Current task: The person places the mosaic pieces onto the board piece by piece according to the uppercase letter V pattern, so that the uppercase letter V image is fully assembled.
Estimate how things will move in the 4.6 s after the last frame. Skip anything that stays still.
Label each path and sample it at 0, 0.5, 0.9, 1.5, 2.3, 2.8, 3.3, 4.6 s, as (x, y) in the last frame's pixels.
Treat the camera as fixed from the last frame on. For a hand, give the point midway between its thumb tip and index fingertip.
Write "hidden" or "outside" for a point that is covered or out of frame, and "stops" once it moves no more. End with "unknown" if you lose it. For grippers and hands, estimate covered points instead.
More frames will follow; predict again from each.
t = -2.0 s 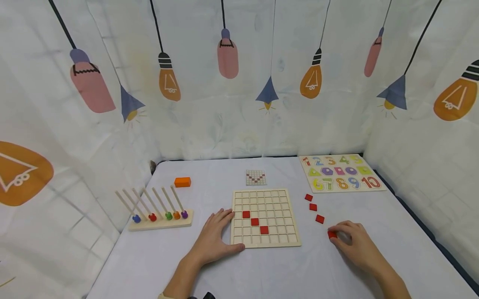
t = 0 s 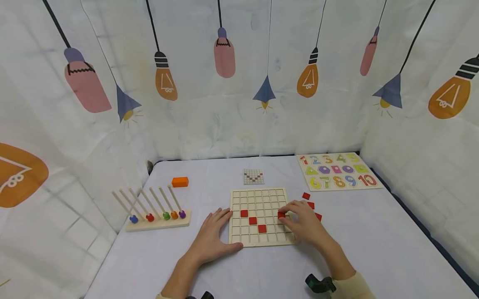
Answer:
red square mosaic tile: (281, 214) (272, 213) (267, 212) (261, 211) (252, 209) (246, 207) (240, 205) (236, 206)
right hand: (272, 219) (262, 217) (257, 217) (251, 215) (241, 213) (236, 210) (229, 208) (226, 209)

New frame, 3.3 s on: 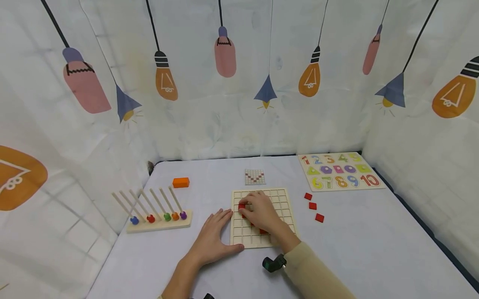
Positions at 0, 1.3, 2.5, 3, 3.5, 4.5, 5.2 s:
right hand: (231, 209) (227, 209) (242, 210) (250, 209) (260, 210) (282, 213) (299, 216)

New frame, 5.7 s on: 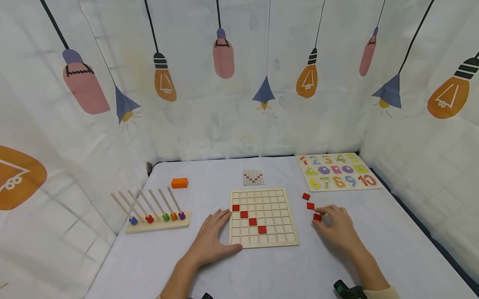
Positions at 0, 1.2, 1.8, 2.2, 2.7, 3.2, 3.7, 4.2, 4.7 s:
red square mosaic tile: (317, 218) (316, 216) (311, 216) (307, 215) (298, 217) (290, 217) (283, 218) (276, 219) (271, 219)
right hand: (308, 219) (310, 220) (304, 219) (300, 219) (291, 221) (282, 221) (274, 221) (266, 222) (261, 223)

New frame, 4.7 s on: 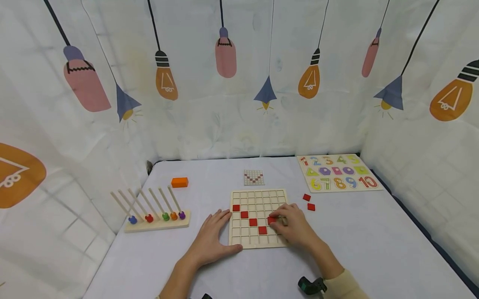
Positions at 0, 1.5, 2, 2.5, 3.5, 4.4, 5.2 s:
right hand: (262, 223) (272, 216) (282, 211) (291, 208) (303, 208) stops

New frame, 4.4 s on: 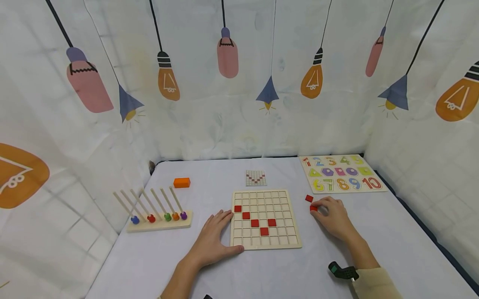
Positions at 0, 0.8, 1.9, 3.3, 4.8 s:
red square mosaic tile: (314, 208) (311, 206) (298, 208) (282, 212) (279, 214)
right hand: (306, 212) (303, 211) (290, 212) (272, 216) (272, 214)

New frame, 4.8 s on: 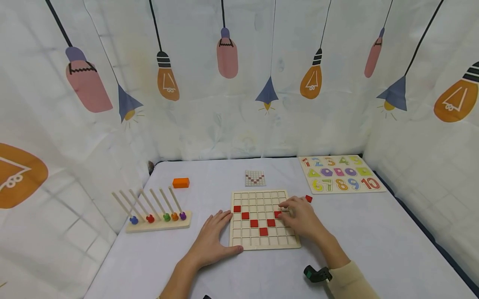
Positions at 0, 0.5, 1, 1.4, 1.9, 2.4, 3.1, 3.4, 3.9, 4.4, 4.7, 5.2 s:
red square mosaic tile: (309, 199) (309, 199) (309, 199) (309, 199) (309, 199) (308, 198) (308, 198) (308, 198) (306, 197) (302, 199) (298, 201) (292, 202)
right hand: (272, 214) (277, 209) (285, 204) (293, 201) (300, 199) (302, 200) (302, 201) (302, 202) (300, 201) (295, 203) (292, 204) (285, 206)

